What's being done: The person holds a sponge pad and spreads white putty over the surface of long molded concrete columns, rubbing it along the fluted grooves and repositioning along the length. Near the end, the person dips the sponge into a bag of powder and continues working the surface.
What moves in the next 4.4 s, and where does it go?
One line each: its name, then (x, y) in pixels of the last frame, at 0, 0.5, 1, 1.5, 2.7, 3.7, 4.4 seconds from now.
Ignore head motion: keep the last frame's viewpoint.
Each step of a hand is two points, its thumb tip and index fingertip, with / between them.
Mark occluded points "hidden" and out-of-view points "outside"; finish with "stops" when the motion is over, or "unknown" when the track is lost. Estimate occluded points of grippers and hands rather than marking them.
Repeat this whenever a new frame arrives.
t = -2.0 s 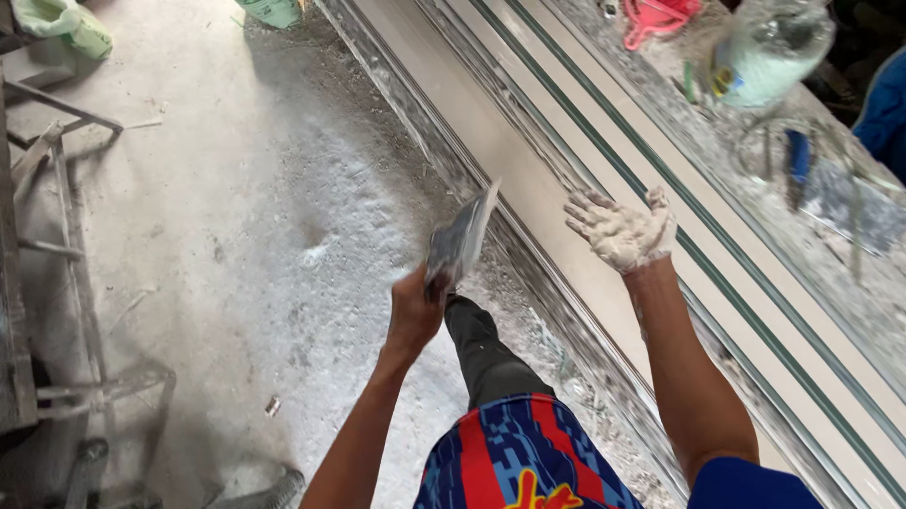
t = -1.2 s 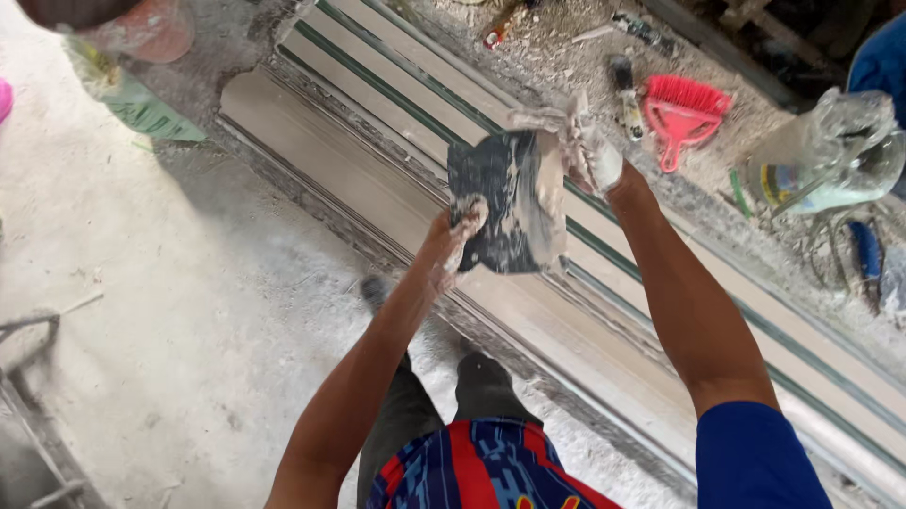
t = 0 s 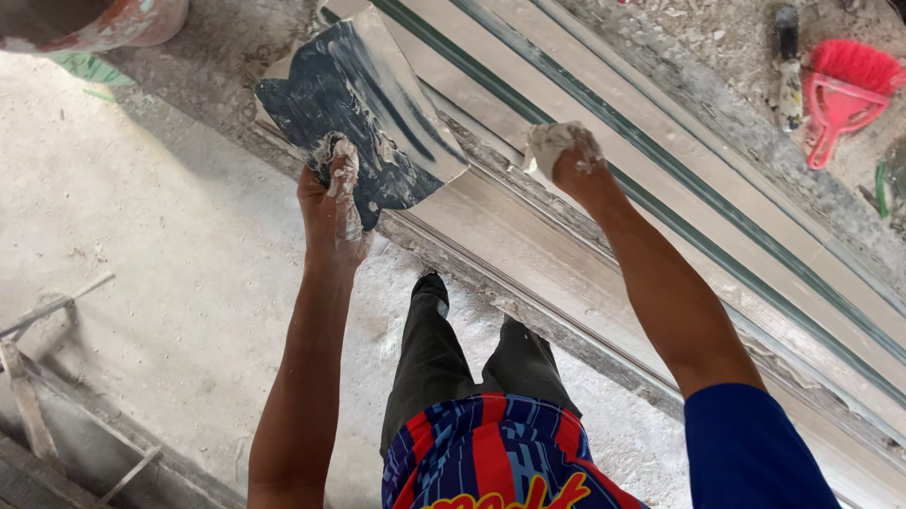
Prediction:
plaster-smeared dark flat scraper: (365, 120) (375, 121) (385, 131) (431, 139) (590, 169) (441, 97) (433, 123)
left hand: (343, 160)/(344, 158) (353, 171)/(352, 158) (360, 172)/(360, 165) (416, 181)/(421, 173) (551, 173)/(555, 155) (419, 139)/(419, 126) (420, 166)/(424, 162)
right hand: (534, 146)/(534, 141) (573, 169)/(568, 165) (597, 145)/(591, 152) (633, 140)/(573, 168) (753, 143)/(724, 92) (605, 171)/(614, 164) (586, 225)/(608, 187)

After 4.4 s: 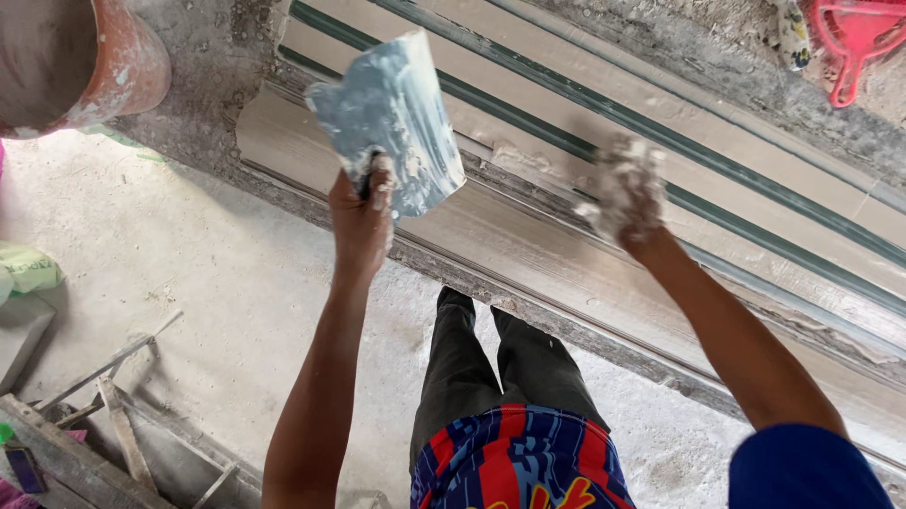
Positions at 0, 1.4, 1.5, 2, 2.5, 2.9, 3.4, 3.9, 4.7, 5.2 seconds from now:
plaster-smeared dark flat scraper: (391, 124) (597, 144) (627, 186) (585, 233) (573, 251) (511, 207) (495, 188) (520, 150) (569, 52) (623, 167)
left hand: (386, 168)/(391, 164) (558, 180)/(564, 165) (570, 214)/(592, 193) (559, 269)/(590, 258) (547, 279)/(582, 266) (486, 244)/(517, 230) (460, 223)/(497, 210) (472, 188)/(495, 170) (534, 94)/(534, 97) (589, 190)/(587, 198)
right hand: (575, 203)/(589, 159) (764, 178)/(728, 145) (724, 234)/(768, 192) (579, 287)/(580, 255) (583, 299)/(587, 280) (507, 262)/(516, 236) (487, 255)/(496, 233) (622, 228)/(616, 180) (690, 128)/(654, 125) (754, 153)/(751, 135)

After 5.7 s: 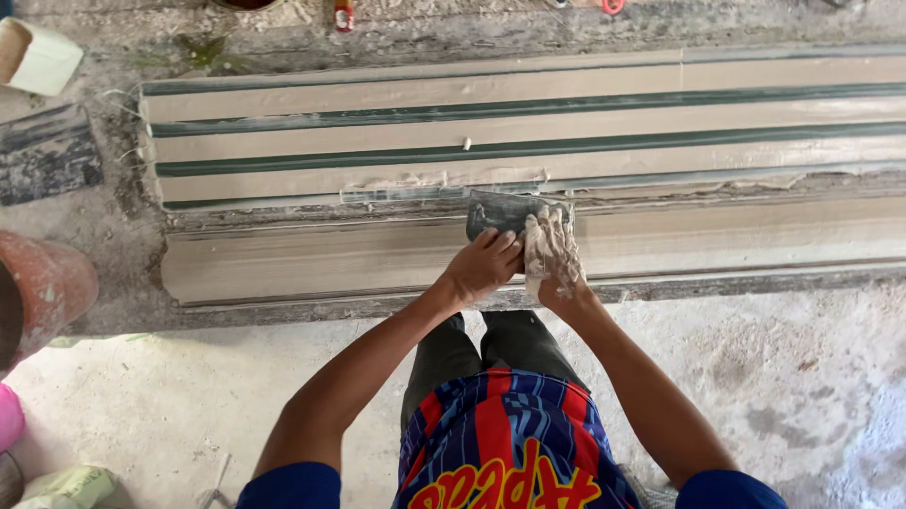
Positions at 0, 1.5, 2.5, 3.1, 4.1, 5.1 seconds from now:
plaster-smeared dark flat scraper: (520, 223) (366, 193) (204, 150) (306, 138) (559, 116) (824, 95)
left hand: (509, 266)/(523, 256) (362, 233)/(369, 200) (267, 164)/(221, 141) (363, 159)/(324, 139) (618, 134)/(569, 111) (893, 107)/(836, 86)
right hand: (529, 252)/(534, 214) (398, 204)/(381, 179) (186, 90)/(165, 106) (300, 96)/(283, 117) unknown

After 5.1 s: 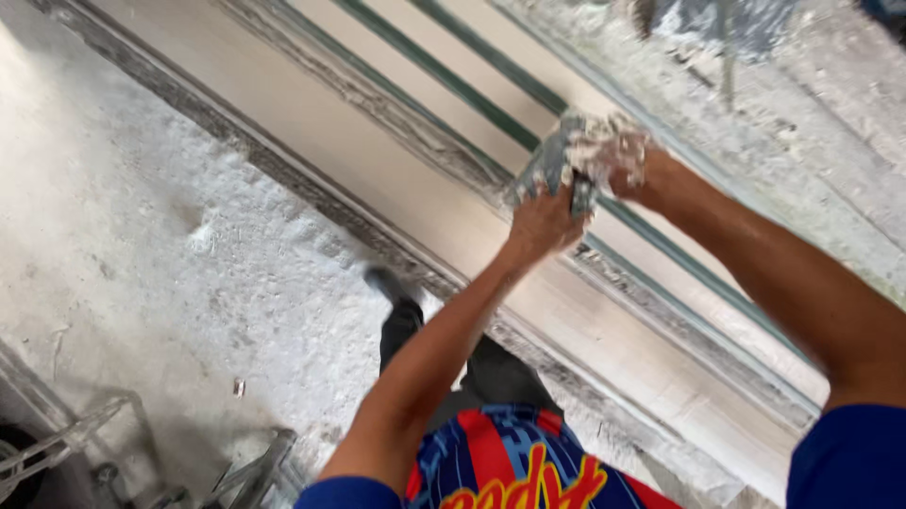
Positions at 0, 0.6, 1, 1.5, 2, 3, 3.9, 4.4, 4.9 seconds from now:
plaster-smeared dark flat scraper: (558, 167) (722, 280) (815, 370) (892, 400) (734, 312) (529, 220) (519, 229) (515, 151) (706, 334)
left hand: (594, 214)/(577, 171) (756, 331)/(725, 282) (854, 425)/(820, 374) (869, 436)/(868, 428) (697, 350)/(699, 336) (484, 249)/(505, 232) (484, 256)/(504, 226) (525, 205)/(514, 161) (683, 381)/(684, 346)

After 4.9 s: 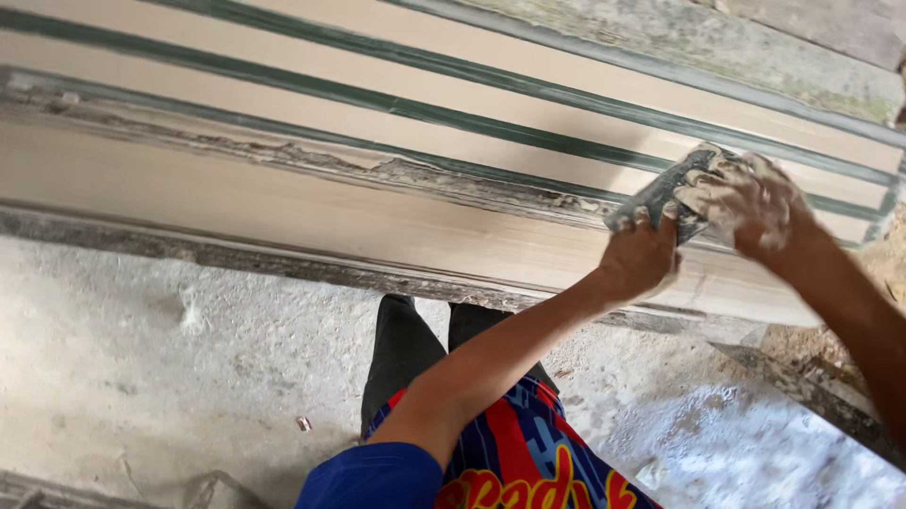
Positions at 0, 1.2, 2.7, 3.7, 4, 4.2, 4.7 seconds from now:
plaster-smeared dark flat scraper: (674, 195) (445, 143) (575, 121) outside (892, 238) (880, 259) outside
left hand: (669, 249)/(659, 216) (446, 197)/(431, 154) (625, 161)/(582, 125) outside/(885, 229) (867, 278)/(853, 274) (846, 301)/(832, 286) (902, 309)/(902, 291)
right hand: (718, 196)/(697, 170) (476, 171)/(450, 143) (607, 120)/(585, 98) outside outside outside outside

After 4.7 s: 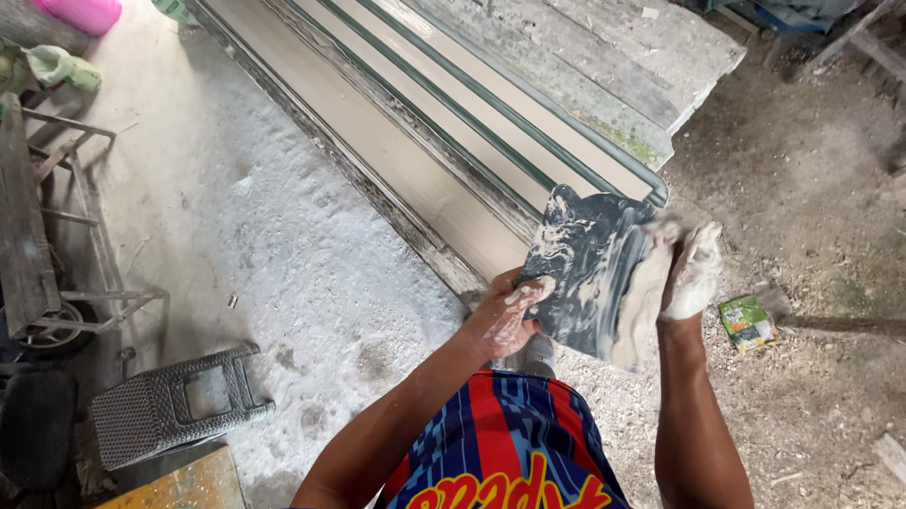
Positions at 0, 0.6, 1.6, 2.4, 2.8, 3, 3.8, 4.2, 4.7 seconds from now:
plaster-smeared dark flat scraper: (595, 274) (589, 246) (657, 290) (623, 266) (562, 203) (526, 213) (608, 285) (665, 289) (682, 283)
left hand: (531, 279)/(545, 273) (558, 254)/(568, 254) (612, 299)/(628, 303) (559, 270)/(576, 272) (533, 229)/(542, 230) (501, 243)/(507, 237) (562, 320)/(570, 305) (620, 330)/(624, 310) (626, 284)/(643, 285)
right hand: (703, 241)/(670, 228) (710, 317)/(651, 334) (871, 282)/(809, 189) (771, 256)/(680, 239) (694, 299)/(634, 309) (661, 293)/(655, 295) (759, 296)/(735, 306) (743, 332)/(707, 267) (761, 297)/(779, 249)

